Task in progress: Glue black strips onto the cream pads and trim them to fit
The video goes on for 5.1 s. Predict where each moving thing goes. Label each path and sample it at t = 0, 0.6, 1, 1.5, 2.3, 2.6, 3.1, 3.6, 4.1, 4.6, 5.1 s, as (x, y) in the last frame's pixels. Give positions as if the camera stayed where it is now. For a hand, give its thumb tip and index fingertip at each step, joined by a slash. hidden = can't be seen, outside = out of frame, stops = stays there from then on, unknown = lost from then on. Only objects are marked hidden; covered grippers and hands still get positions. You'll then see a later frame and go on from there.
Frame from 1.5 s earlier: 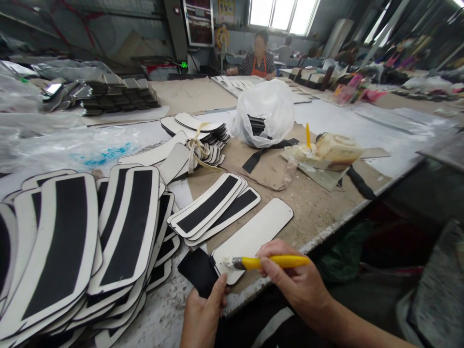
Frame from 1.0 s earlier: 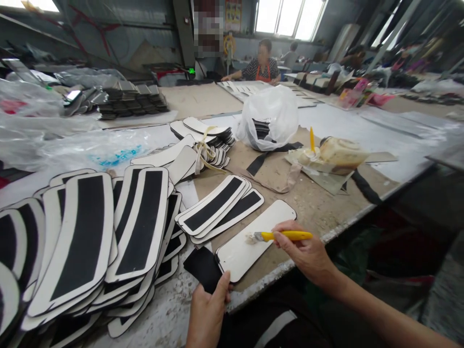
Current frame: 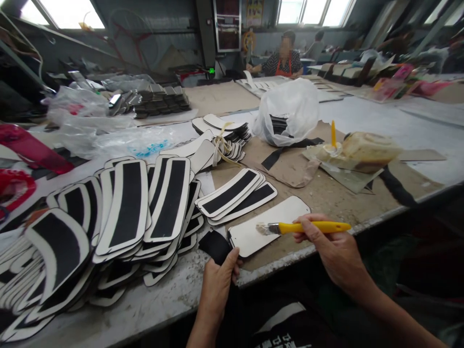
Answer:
yellow glue brush: (303, 228) (276, 274) (309, 242) (278, 235) (248, 229) (245, 229) (243, 230) (247, 227) (302, 201) (295, 200) (294, 200)
bundle of black strips: (216, 246) (235, 272) (230, 285) (215, 239) (213, 239) (214, 239) (213, 237) stops
black strip: hidden hidden (291, 231) (276, 235) (263, 239) (265, 239) (270, 242) (272, 240) (269, 221) stops
left hand: (237, 245)/(238, 259) (256, 277)/(265, 295) (247, 284)/(255, 296) (239, 243)/(236, 260) (236, 243)/(235, 260) (235, 242)/(234, 259) (237, 238)/(235, 252) (237, 240)/(235, 254) (240, 237)/(235, 255) stops
right hand: (301, 222)/(297, 220) (244, 269)/(254, 278) (287, 221)/(287, 227) unknown

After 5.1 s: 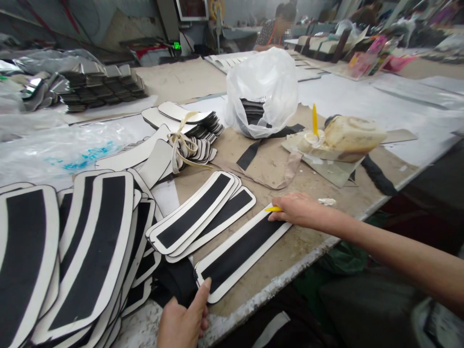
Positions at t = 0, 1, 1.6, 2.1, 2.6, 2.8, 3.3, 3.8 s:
yellow glue brush: (277, 209) (299, 195) (323, 226) (316, 226) (299, 225) (297, 230) (301, 231) (297, 232)
bundle of black strips: (176, 281) (175, 282) (176, 285) (180, 287) (158, 306) (163, 317) (151, 336) (148, 318)
cream pad: (244, 251) (244, 251) (244, 251) (244, 261) (241, 275) (240, 280) (238, 285) (243, 290)
black strip: (244, 250) (248, 250) (248, 250) (245, 256) (243, 269) (242, 272) (239, 277) (244, 282)
left hand: (211, 277)/(206, 306) (211, 276)/(206, 306) (209, 280)/(207, 302) (209, 284)/(202, 303) (197, 302)/(190, 303) (195, 307)/(187, 307) (189, 320)/(182, 320) (188, 313)/(182, 315)
right hand: (271, 217)/(277, 213) (287, 198)/(291, 201) (299, 216)/(287, 206) (297, 218)/(285, 206) (291, 227)/(283, 221) (290, 230)/(282, 222) (291, 232)/(283, 223) (290, 233)/(278, 223)

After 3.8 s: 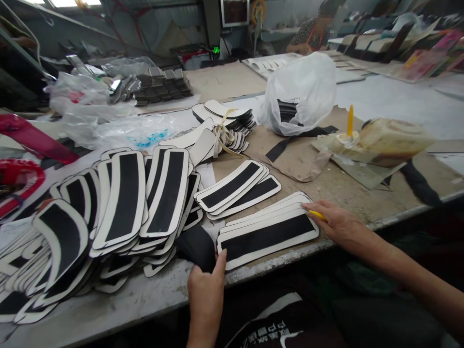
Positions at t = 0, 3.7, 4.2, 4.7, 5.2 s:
yellow glue brush: (318, 215) (406, 116) (372, 122) (333, 168) (281, 230)
bundle of black strips: (196, 247) hidden hidden (218, 234) (217, 238)
cream pad: (268, 239) hidden hidden (146, 193) (146, 193)
black strip: (268, 239) hidden hidden (147, 193) (147, 193)
right hand: (310, 214)/(301, 207) (397, 109)/(393, 116) (356, 127)/(354, 130) unknown

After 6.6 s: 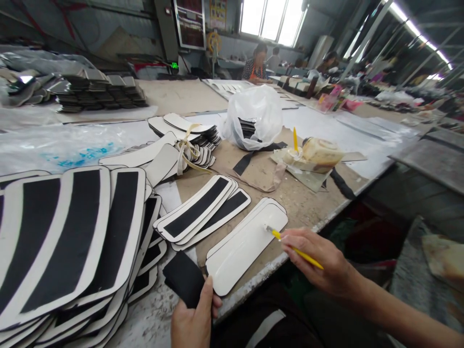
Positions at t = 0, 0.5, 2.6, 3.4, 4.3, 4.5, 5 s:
yellow glue brush: (294, 248) (258, 268) (250, 311) hidden (229, 263) (221, 260) (223, 255)
bundle of black strips: (185, 277) (184, 279) (194, 323) (179, 291) (181, 277) stops
black strip: hidden hidden hidden hidden (222, 291) (251, 274) (253, 273)
left hand: (213, 274)/(213, 289) (209, 277)/(213, 288) (220, 323)/(230, 331) (208, 279)/(205, 281) (203, 274)/(207, 287) stops
right hand: (290, 248)/(280, 243) (256, 266)/(251, 266) (206, 305)/(224, 307) unknown

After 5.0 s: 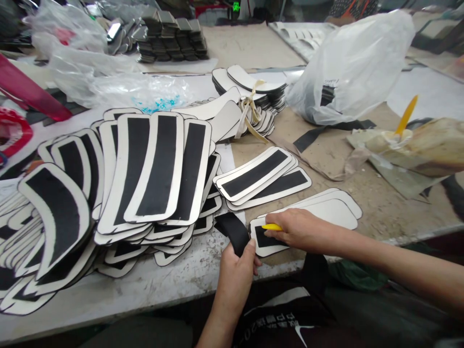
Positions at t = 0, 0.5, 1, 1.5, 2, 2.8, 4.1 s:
yellow glue brush: (274, 227) (272, 225) (268, 227) (266, 228) (274, 227) (364, 218) (403, 241)
bundle of black strips: (233, 231) (233, 231) (234, 230) (235, 228) (236, 227) (236, 228) (235, 241)
cream pad: (308, 219) (308, 219) (308, 219) (308, 219) (308, 219) (308, 219) (308, 237)
black strip: (308, 257) (310, 258) (311, 259) (313, 261) (313, 257) (289, 228) (306, 235)
left hand: (254, 237)/(256, 248) (254, 236)/(257, 252) (259, 235)/(259, 246) (262, 232)/(258, 244) (261, 232)/(258, 243) (263, 231)/(257, 249) (265, 240)/(254, 258)
right hand: (266, 232)/(270, 231) (266, 232)/(268, 233) (265, 232)/(269, 231) (268, 231)/(268, 230) (281, 238)/(283, 230) (331, 211)/(337, 212) (361, 211)/(363, 224)

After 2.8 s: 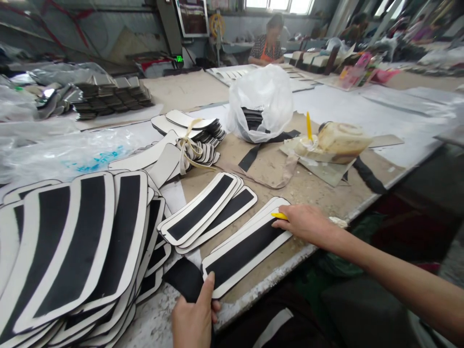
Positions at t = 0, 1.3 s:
yellow glue brush: (301, 219) (324, 234)
bundle of black strips: (184, 277) (177, 297)
left hand: (213, 270)/(212, 292) (209, 283)/(206, 307)
right hand: (276, 222)/(283, 220) (290, 217)/(298, 227)

